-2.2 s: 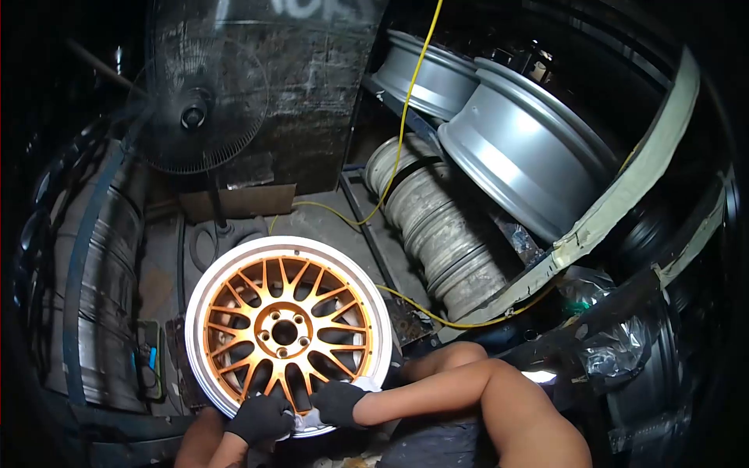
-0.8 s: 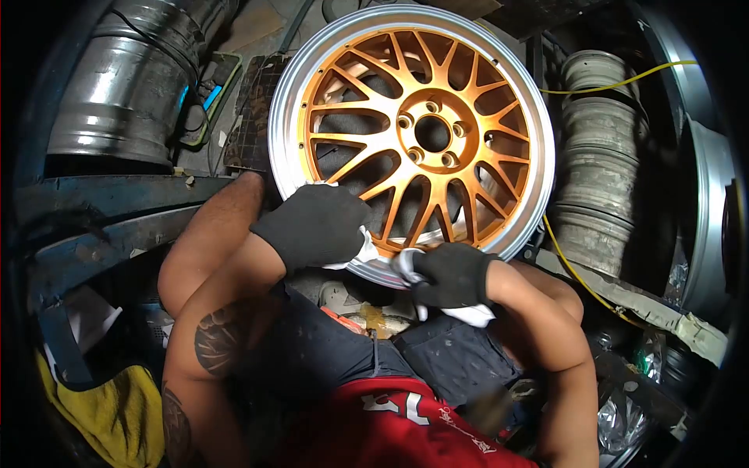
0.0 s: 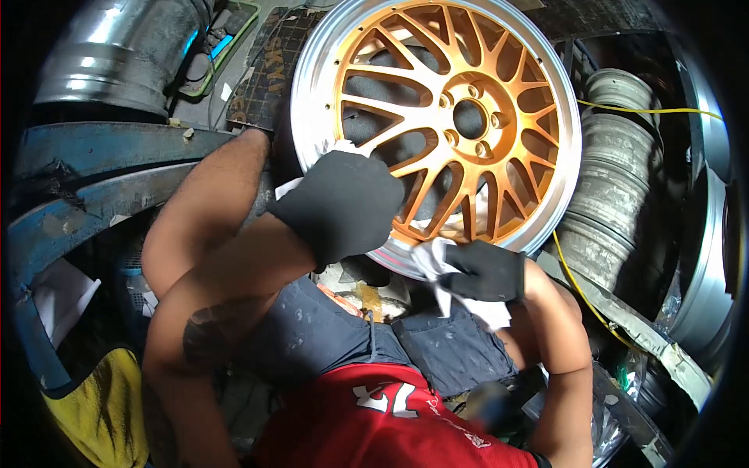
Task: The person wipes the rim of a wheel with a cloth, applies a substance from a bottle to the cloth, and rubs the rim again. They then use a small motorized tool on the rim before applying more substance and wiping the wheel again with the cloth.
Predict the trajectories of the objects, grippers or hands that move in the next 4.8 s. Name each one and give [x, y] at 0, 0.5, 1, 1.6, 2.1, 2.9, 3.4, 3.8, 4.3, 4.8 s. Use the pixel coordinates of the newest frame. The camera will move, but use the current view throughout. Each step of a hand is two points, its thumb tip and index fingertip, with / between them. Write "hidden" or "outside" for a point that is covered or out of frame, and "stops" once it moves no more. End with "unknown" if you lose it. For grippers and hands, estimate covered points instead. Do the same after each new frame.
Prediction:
white cloth: [454, 281] [449, 284] [449, 285] [432, 272] [440, 266] [506, 244] [502, 261] [494, 261] [478, 273] [439, 284]
white cloth: [337, 152] [342, 158] [338, 171] [343, 174] [346, 170] [439, 250] [448, 262] [387, 268] [347, 234] [348, 123]
left hand: [371, 213]/[366, 209] [376, 217]/[370, 213] [382, 228]/[378, 222] [387, 231]/[382, 225] [383, 227]/[376, 222] [430, 286]/[443, 264] [417, 276]/[432, 258] [409, 257]/[408, 249] [373, 199]/[362, 188] [350, 174]/[359, 159]
right hand: [443, 286]/[441, 272] [443, 282]/[449, 274] [435, 285]/[431, 271] [435, 279]/[441, 277] [439, 280]/[450, 275] [505, 255]/[510, 260] [508, 267]/[511, 272] [504, 274]/[506, 282] [486, 290]/[493, 295] [432, 284]/[437, 271]

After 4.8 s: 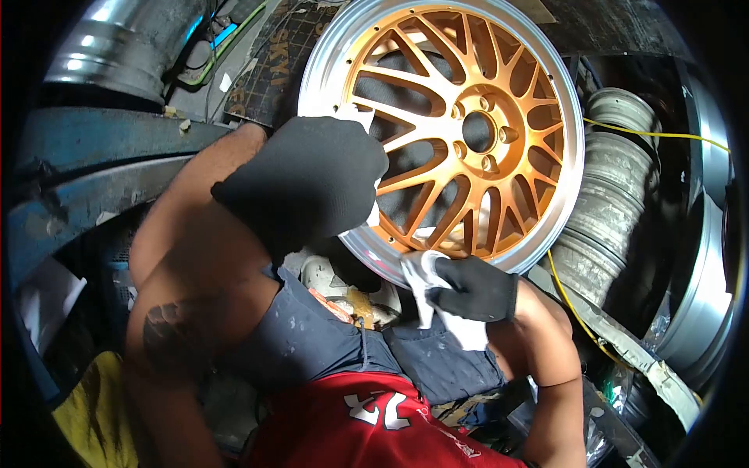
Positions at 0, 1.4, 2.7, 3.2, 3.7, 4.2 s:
gold-spoked wheel with silver rim: [462, 136] [462, 136] [462, 136] [462, 136] [468, 139] [475, 145]
white cloth: [439, 298] [436, 293] [476, 314] [550, 291] [542, 284] [557, 265]
white cloth: [360, 129] [380, 199] [395, 187] [401, 171] [379, 191] [454, 260]
left hand: [360, 183]/[368, 168] [403, 273]/[400, 259] [395, 168]/[379, 161] [406, 149]/[399, 134] [370, 226]/[373, 214] [457, 299]/[459, 284]
right hand: [433, 298]/[437, 284] [439, 292]/[435, 283] [454, 298]/[455, 289] [556, 279]/[551, 273] [553, 275]/[549, 271] [563, 282]/[560, 273]

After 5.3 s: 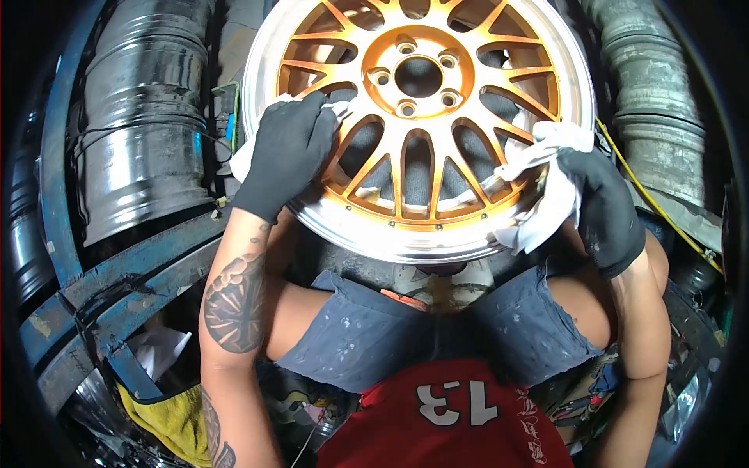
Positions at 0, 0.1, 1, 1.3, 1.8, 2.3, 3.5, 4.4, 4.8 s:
gold-spoked wheel with silver rim: [418, 94] [417, 94] [391, 115] [370, 116] [379, 117] [384, 116] [415, 103] stops
white cloth: [548, 181] [549, 179] [501, 70] [528, 96] [523, 127] [477, 156] [489, 158] [448, 343] [439, 343]
white cloth: [275, 129] [268, 136] [372, 184] [371, 198] [323, 238] hidden [367, 302] [396, 374] [386, 371]
left hand: [327, 114]/[322, 110] [333, 113]/[329, 109] [368, 165]/[361, 176] [366, 212]/[356, 207] [367, 279]/[378, 254] [372, 278]/[381, 260] [398, 257]/[399, 237] [445, 354]/[452, 333] [446, 352]/[454, 329]
right hand: [567, 154]/[538, 136] [572, 148]/[544, 130] [498, 107]/[517, 85] [673, 133]/[547, 44] [539, 101]/[525, 95] [477, 181]/[472, 176] [466, 223]/[493, 214] [586, 397]/[587, 402] [586, 402]/[584, 407]

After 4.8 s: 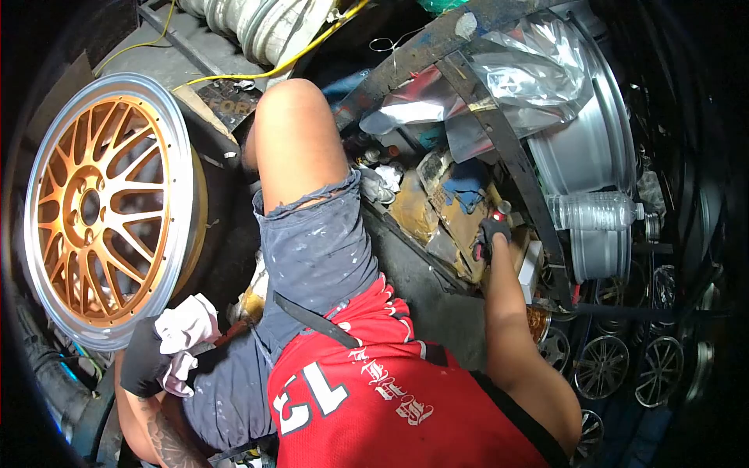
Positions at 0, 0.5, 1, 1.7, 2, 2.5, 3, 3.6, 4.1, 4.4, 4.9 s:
white cloth: [187, 324] [262, 328] [166, 298] [149, 304] [140, 313] [239, 352] [223, 310] [226, 302] [251, 288] [208, 182] [214, 219]
white cloth: [178, 374] [189, 376] [200, 378] [177, 373] [172, 378] [202, 315] [213, 376] [216, 370] hidden hidden hidden
small red motorized polisher: [494, 222] [389, 237] [177, 244] [160, 274] [172, 272] [302, 262] [482, 219] [485, 214] [509, 243] hidden hidden
left hand: [192, 324]/[196, 306] [245, 332]/[244, 311] [174, 347]/[176, 316] [145, 376]/[143, 354] [144, 381]/[139, 355] [237, 369]/[222, 311] [219, 330]/[214, 302] [236, 338]/[232, 331] [264, 346]/[240, 308] outside/[335, 454] [312, 383]/[297, 370]
right hand: [482, 222]/[489, 226] [377, 289]/[360, 261] [219, 272]/[214, 252] [194, 285]/[201, 279] [213, 279]/[217, 267] [324, 276]/[326, 257] [471, 222]/[481, 229] [492, 208]/[495, 208] [261, 272]/[251, 252] [231, 145]/[219, 143] [217, 193]/[212, 179]

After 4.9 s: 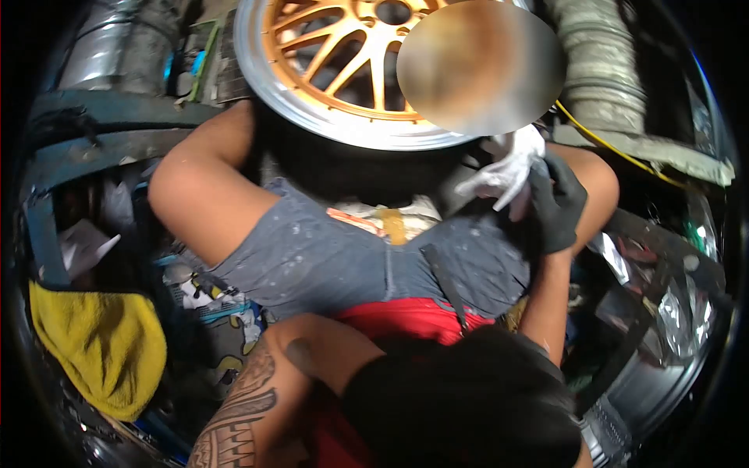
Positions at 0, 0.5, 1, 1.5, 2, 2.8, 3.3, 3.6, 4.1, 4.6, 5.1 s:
white cloth: [506, 170] [497, 156] [501, 74] [424, 54] [418, 59] [403, 52] [398, 57] [428, 80] [430, 85] [445, 79] [434, 80]
white cloth: hidden hidden [396, 159] [372, 116] [341, 103] [308, 101] [307, 66] [328, 66] [363, 66] [353, 117] [341, 105]
left hand: [490, 359]/[490, 340] [494, 363]/[494, 346] [481, 101]/[460, 77] [432, 67]/[433, 54] [401, 48]/[392, 57] [374, 43]/[375, 49] [345, 29]/[337, 32] [414, 75]/[419, 68] [387, 66]/[378, 56] [400, 78]/[404, 82] [411, 50]/[409, 60]
right hand: [534, 165]/[537, 152] [528, 157]/[530, 139] [532, 74]/[528, 47] [431, 23]/[415, 32] [428, 23]/[418, 38] [445, 3]/[387, 37] [432, 28]/[418, 44] [445, 29]/[440, 44] [447, 47]/[464, 85] [466, 41]/[470, 67] [467, 31]/[448, 48]

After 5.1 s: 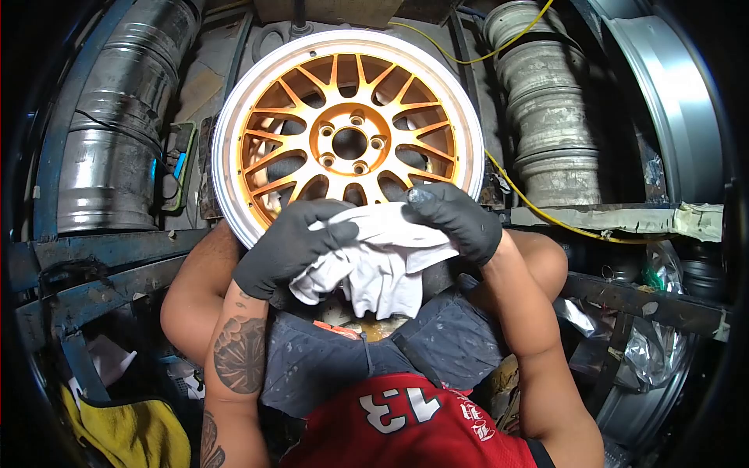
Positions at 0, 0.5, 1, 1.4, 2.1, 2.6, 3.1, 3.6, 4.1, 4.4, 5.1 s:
white cloth: [380, 252] [371, 242] [378, 253] [381, 246] [349, 244] [373, 248] [380, 282] [368, 251] [362, 241] [376, 230] [380, 249]
white cloth: [311, 283] [317, 277] [323, 272] [327, 267] hidden hidden [331, 303] [237, 430] [241, 402] [243, 395] outside
metallic spray bottle: hidden hidden hidden hidden hidden hidden hidden [178, 447] [173, 446] [170, 445] [161, 443]
left hand: [359, 229]/[360, 227] [337, 245]/[343, 220] [378, 285]/[376, 217] [353, 239]/[334, 215] [323, 203]/[312, 188] [365, 241]/[357, 222] [370, 246]/[388, 231] [216, 400]/[218, 381] [221, 358]/[200, 362] [214, 375]/[199, 379] [177, 463]/[172, 437]
right hand: [404, 201]/[391, 215] [409, 222]/[405, 195] [416, 263]/[399, 259] [406, 238]/[395, 218] [380, 247]/[358, 241] [389, 223]/[359, 223] [381, 292]/[361, 266] [389, 265]/[355, 249] [357, 234]/[342, 217] [373, 224]/[362, 208] [373, 233]/[358, 215]

